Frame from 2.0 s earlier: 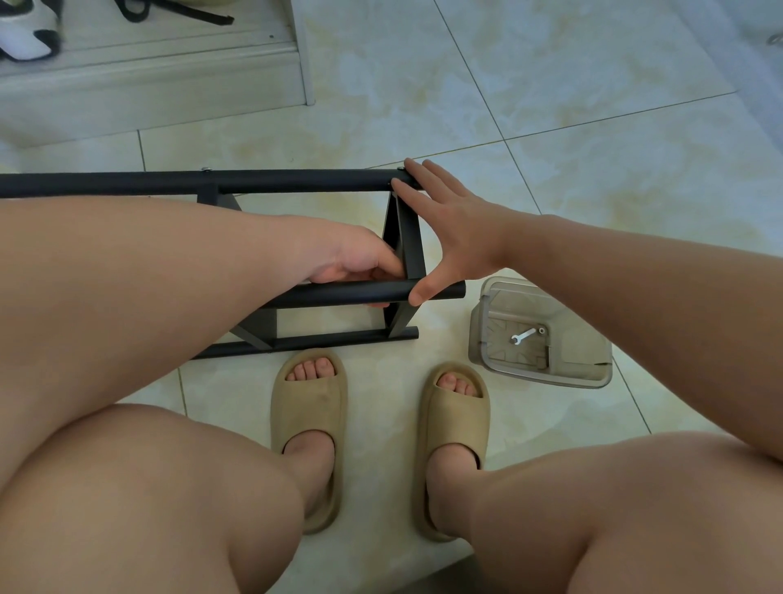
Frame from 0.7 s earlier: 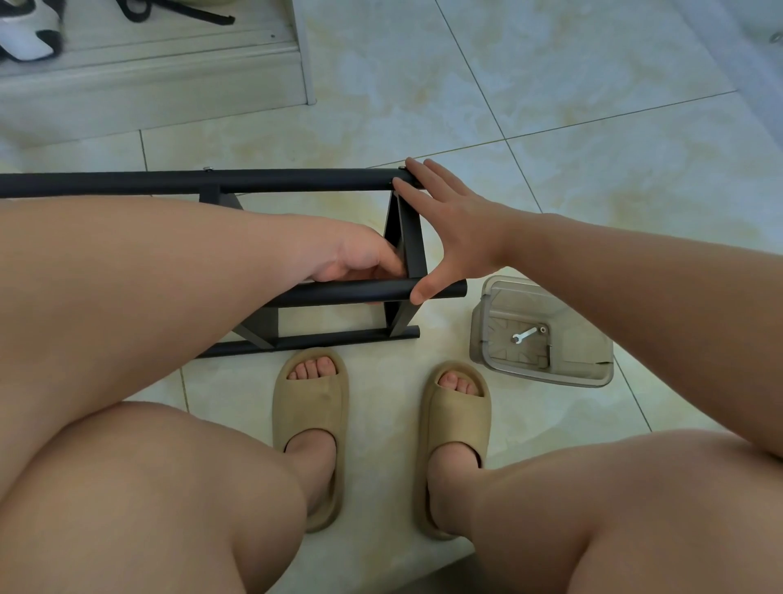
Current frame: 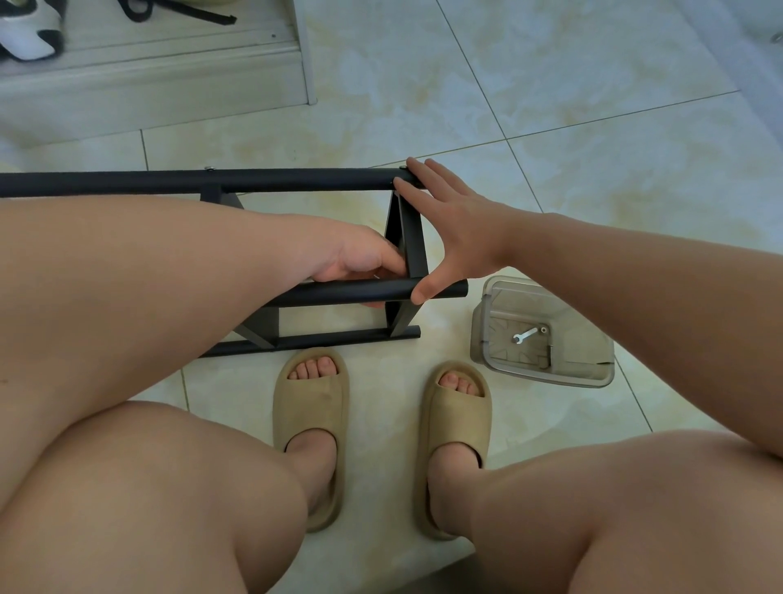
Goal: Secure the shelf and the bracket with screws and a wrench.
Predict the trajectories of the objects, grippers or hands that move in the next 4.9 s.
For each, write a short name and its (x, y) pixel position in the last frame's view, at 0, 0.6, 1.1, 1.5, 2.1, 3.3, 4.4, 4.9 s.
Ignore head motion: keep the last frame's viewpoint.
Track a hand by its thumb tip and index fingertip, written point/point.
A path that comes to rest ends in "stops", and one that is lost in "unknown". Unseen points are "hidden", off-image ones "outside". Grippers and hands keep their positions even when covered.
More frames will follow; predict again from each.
black metal shelf rack: (224, 198) (223, 195) (213, 213) (175, 255) (267, 277) (286, 252) stops
left hand: (409, 278)/(416, 286) (400, 282)/(418, 280) (352, 308)/(295, 308) (361, 218)/(306, 235) (315, 163)/(297, 167) (516, 377)/(506, 359) (521, 371)/(504, 358) (520, 372)/(506, 359)
right hand: (406, 302)/(400, 177) (409, 300)/(401, 177) (418, 301)/(403, 238) (417, 244)/(403, 173) (359, 191)/(374, 150) (567, 331)/(555, 330) (556, 359)/(548, 361) (533, 361)/(529, 350)

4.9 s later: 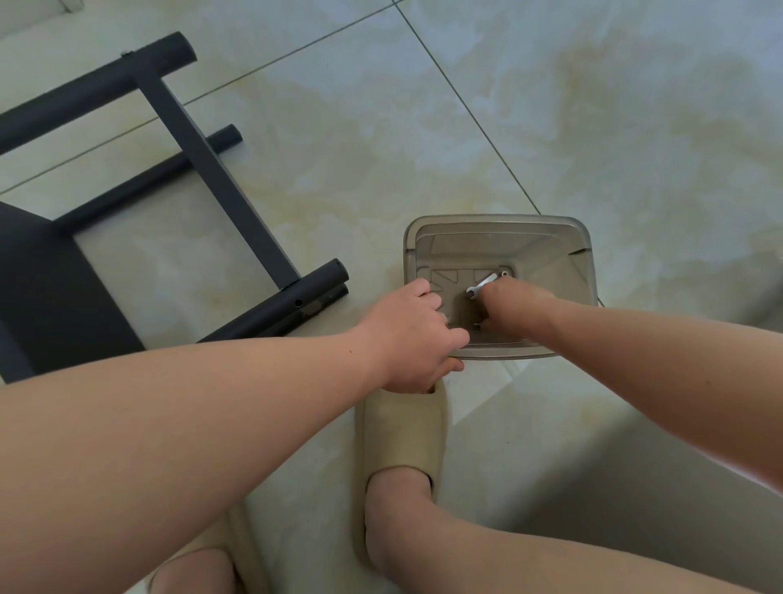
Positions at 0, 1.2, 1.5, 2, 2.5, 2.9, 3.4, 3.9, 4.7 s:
black metal shelf rack: (73, 276) (1, 269) outside outside outside outside outside stops
small silver screw: hidden (302, 273) (248, 251) (185, 235) (224, 240) (223, 247) (216, 244) (212, 248) hidden
left hand: (462, 357)/(443, 338) (214, 347)/(227, 326) (130, 298)/(161, 285) (205, 207)/(218, 239) (211, 213)/(215, 236) (213, 213)/(220, 237) (209, 210)/(218, 241) (208, 213)/(216, 243) (209, 216)/(215, 245)
right hand: (486, 319)/(481, 303) (330, 254)/(313, 270) (271, 237)/(259, 243) (193, 230)/(200, 232) (238, 240)/(251, 245) (227, 259)/(245, 257) (216, 255)/(231, 256) (213, 258)/(224, 259) (227, 254)/(222, 258)

